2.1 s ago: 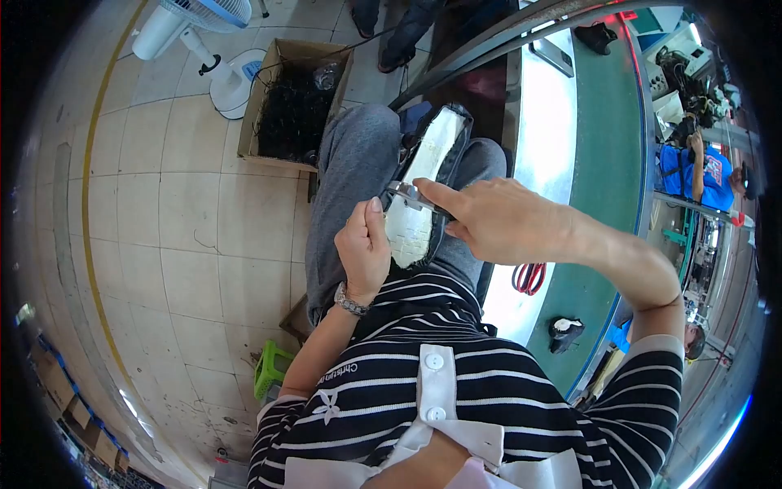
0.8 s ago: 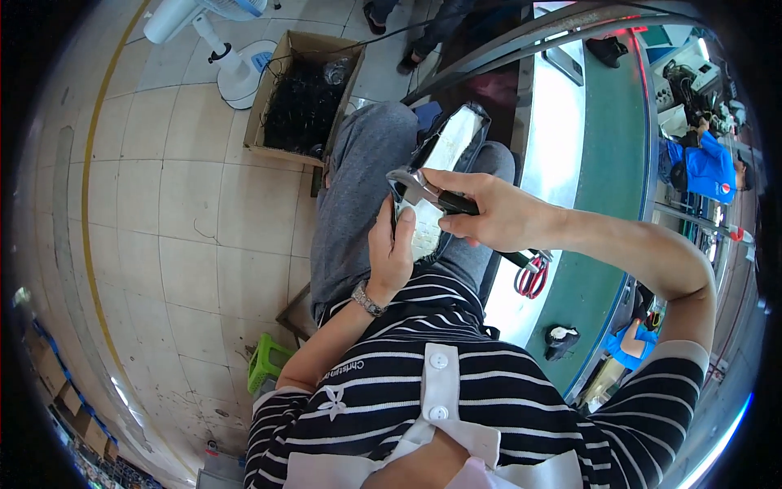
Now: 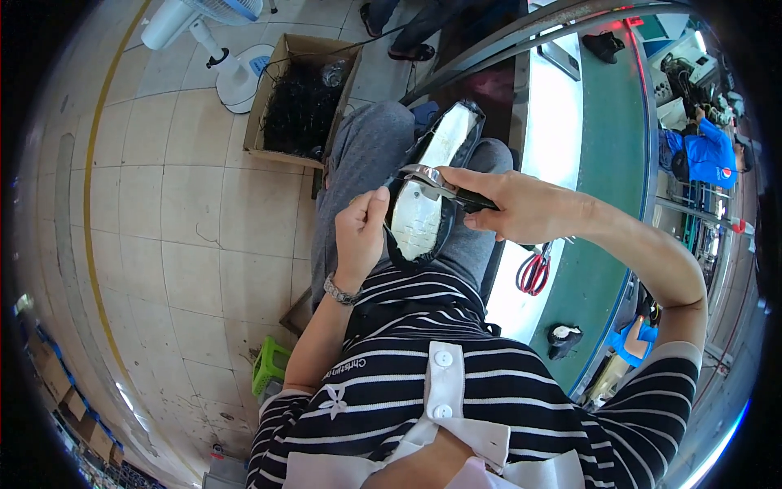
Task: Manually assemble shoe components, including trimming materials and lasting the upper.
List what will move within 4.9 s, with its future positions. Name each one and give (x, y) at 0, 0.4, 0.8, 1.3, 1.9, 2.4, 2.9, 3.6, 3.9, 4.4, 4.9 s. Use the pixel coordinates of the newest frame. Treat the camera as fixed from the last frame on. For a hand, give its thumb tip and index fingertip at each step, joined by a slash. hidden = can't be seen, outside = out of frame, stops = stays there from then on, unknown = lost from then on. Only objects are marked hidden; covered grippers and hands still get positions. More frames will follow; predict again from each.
green-handled lasting pliers: (458, 194) (437, 204) (442, 219) (459, 223) (476, 115) (452, 152) (450, 178) (435, 231) (441, 232) (431, 201) (423, 194)
left hand: (384, 193)/(384, 209) (402, 211)/(397, 203) (389, 186)/(405, 166) (430, 171)/(424, 142) (434, 177)/(424, 142) (432, 182)/(417, 147) (438, 206)/(421, 144) (387, 187)/(412, 166) (390, 192)/(413, 171) (422, 213)/(413, 170) (423, 219)/(413, 169)
right hand: (472, 220)/(446, 171) (481, 232)/(437, 191) (461, 239)/(431, 197) (465, 244)/(443, 196) (482, 147)/(462, 89) (475, 178)/(449, 126) (464, 203)/(444, 145) (473, 250)/(426, 211) (475, 241)/(428, 214) (458, 234)/(416, 184) (455, 219)/(425, 168)

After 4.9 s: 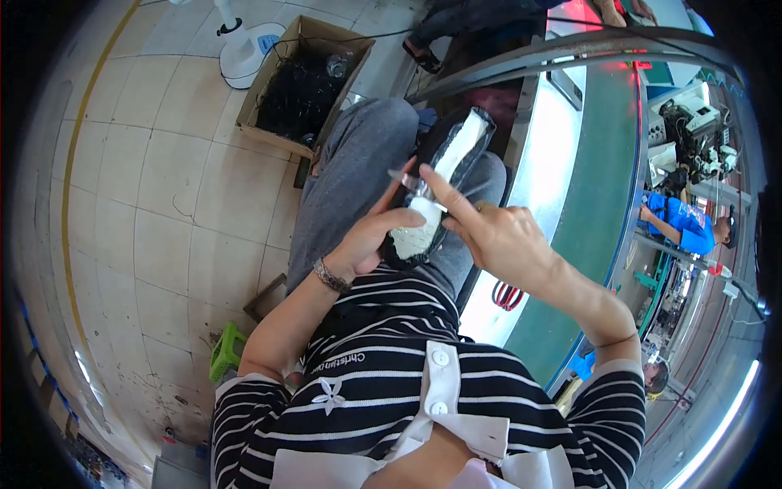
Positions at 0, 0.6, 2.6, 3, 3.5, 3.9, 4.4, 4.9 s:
black leather boot with white insole: (436, 186) (434, 188) (439, 189) (435, 189) (440, 185) (400, 164) (401, 143) (402, 146)
green-handled lasting pliers: (428, 194) (420, 205) (431, 256) (419, 280) (438, 227) (441, 120) (433, 67) (387, 96)
left hand: (421, 220)/(415, 169) (419, 226)/(412, 168) (428, 276)/(404, 183) (421, 275)/(399, 187) (423, 269)/(399, 185) (381, 188)/(373, 172) (374, 162)/(372, 155) (370, 161)/(371, 150)
right hand: (454, 225)/(436, 168) (449, 234)/(423, 180) (436, 287)/(387, 274) (440, 287)/(382, 297) (457, 254)/(408, 238) (475, 152)/(436, 78) (446, 127)/(396, 63) (430, 98)/(357, 74)

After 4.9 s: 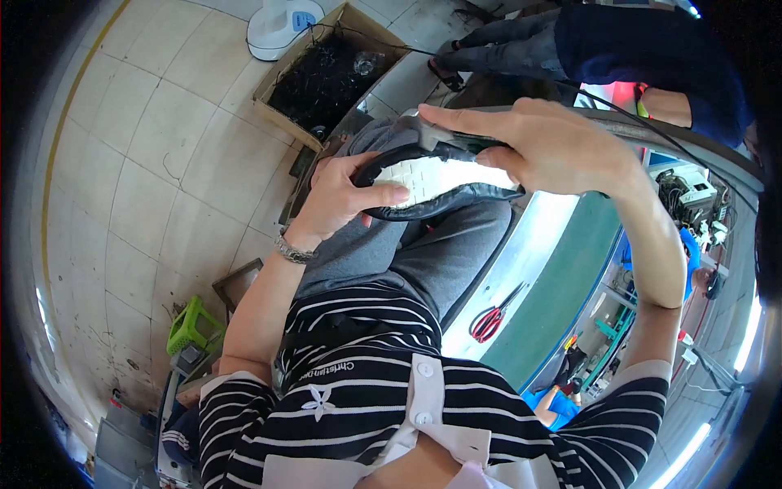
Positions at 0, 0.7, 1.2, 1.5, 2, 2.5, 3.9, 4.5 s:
black leather boot with white insole: (437, 182) (436, 189) (430, 192) (420, 198) (450, 218) (450, 219) (504, 256) (479, 291)
green-handled lasting pliers: (450, 137) (431, 134) (415, 157) (375, 145) (442, 230) (454, 210) (499, 291) (469, 327)
left hand: (406, 191)/(402, 174) (403, 199)/(400, 180) (402, 204)/(400, 184) (396, 212)/(393, 190) (421, 274)/(416, 248) (427, 281)/(417, 264) (443, 299)/(485, 202) (435, 313)/(453, 219)
right hand: (488, 151)/(427, 104) (463, 148)/(398, 111) (472, 195)/(400, 142) (479, 207)/(404, 159) (488, 266)/(475, 216) (487, 265)/(477, 213) (498, 302)/(495, 287) (477, 333)/(463, 316)

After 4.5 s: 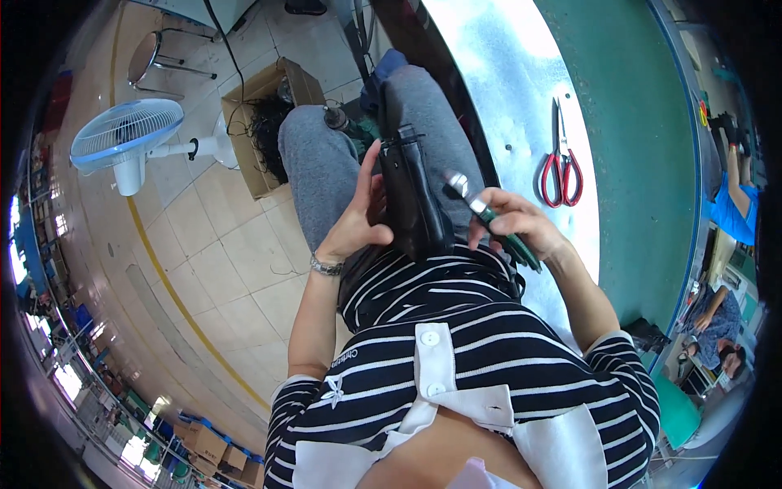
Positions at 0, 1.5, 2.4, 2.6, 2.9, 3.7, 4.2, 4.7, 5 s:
black leather boot with white insole: (414, 193) (404, 225) (408, 163) (505, 113) (628, 133) (646, 159) stops
black leather boot with white insole: outside outside outside outside outside hidden hidden (475, 97) (394, 126)
green-handled lasting pliers: (489, 218) (458, 248) (524, 158) stops
left hand: (397, 249)/(370, 145) (366, 167)/(405, 157) (392, 109)/(440, 112) (417, 120)/(450, 130) (453, 180)/(461, 186) (453, 180)/(461, 190) (459, 166)/(467, 168) (468, 179)/(442, 62) (410, 202)/(381, 144)
right hand: (493, 221)/(473, 210) (441, 268)/(479, 262) (462, 225)/(453, 184) (521, 171)/(511, 157) (615, 147)/(620, 159) outside outside outside (512, 27)/(486, 5)

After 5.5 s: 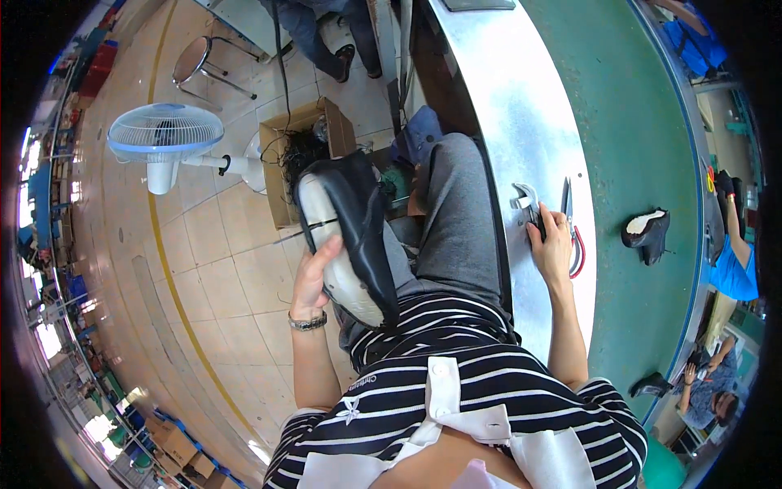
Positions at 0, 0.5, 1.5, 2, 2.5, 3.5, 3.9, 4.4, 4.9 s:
black leather boot with white insole: (348, 238) (377, 217) (370, 213) (378, 218) (387, 216) (391, 221) (380, 225) stops
green-handled lasting pliers: (533, 213) (475, 212) (406, 182) (376, 135) (369, 152) (503, 147) (527, 178) stops
red-handled scissors: (572, 232) (572, 232) (572, 232) (572, 232) (572, 232) (572, 232) (560, 236) (489, 270) (407, 269)
left hand: (333, 238)/(343, 229) (382, 205)/(366, 185) (350, 162)/(349, 147) (358, 157)/(357, 147) (359, 157)/(358, 145) (361, 145)/(362, 139) (320, 160)/(332, 144) (357, 185)/(356, 175) (356, 186)/(355, 179)
right hand: (532, 227)/(543, 205) (468, 213)/(462, 178) (413, 201)/(400, 150) (408, 164)/(375, 105) (410, 171)/(369, 124) (492, 166)/(510, 128) (555, 239)/(572, 226) (503, 292)/(489, 261) (419, 268)/(433, 290)

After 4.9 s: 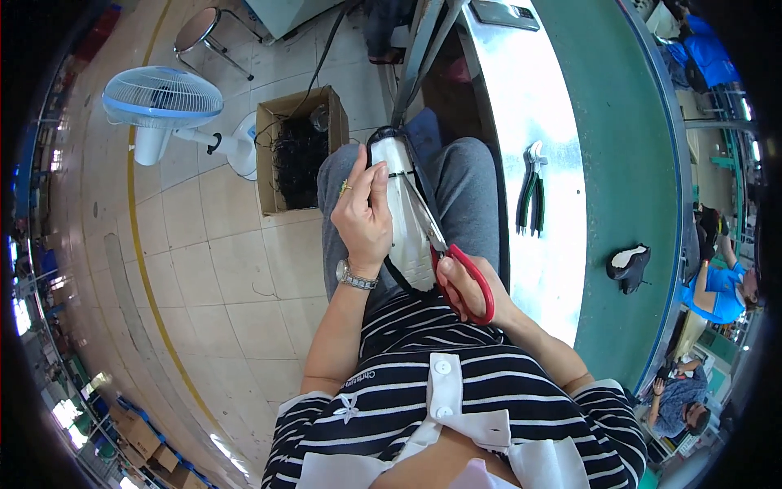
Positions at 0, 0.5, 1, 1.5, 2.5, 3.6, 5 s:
black leather boot with white insole: (403, 211) (404, 209) (404, 209) (433, 180) (434, 149) (433, 152) (440, 146)
green-handled lasting pliers: (532, 188) (532, 188) (532, 188) (545, 193) (505, 172) (509, 145) (485, 140)
red-handled scissors: (447, 254) (561, 222) (571, 223) stops
left hand: (382, 172)/(379, 165) (352, 171)/(350, 158) (282, 158)/(252, 142) (483, 183)/(476, 149) (448, 182)/(451, 106) (453, 176)/(458, 132) (461, 170)/(458, 134)
right hand: (439, 258)/(445, 283) (551, 239)/(567, 231) (527, 194)/(547, 179) (553, 184)/(542, 183) (489, 177)/(482, 143) (507, 152)/(509, 112) (491, 164)/(491, 114)

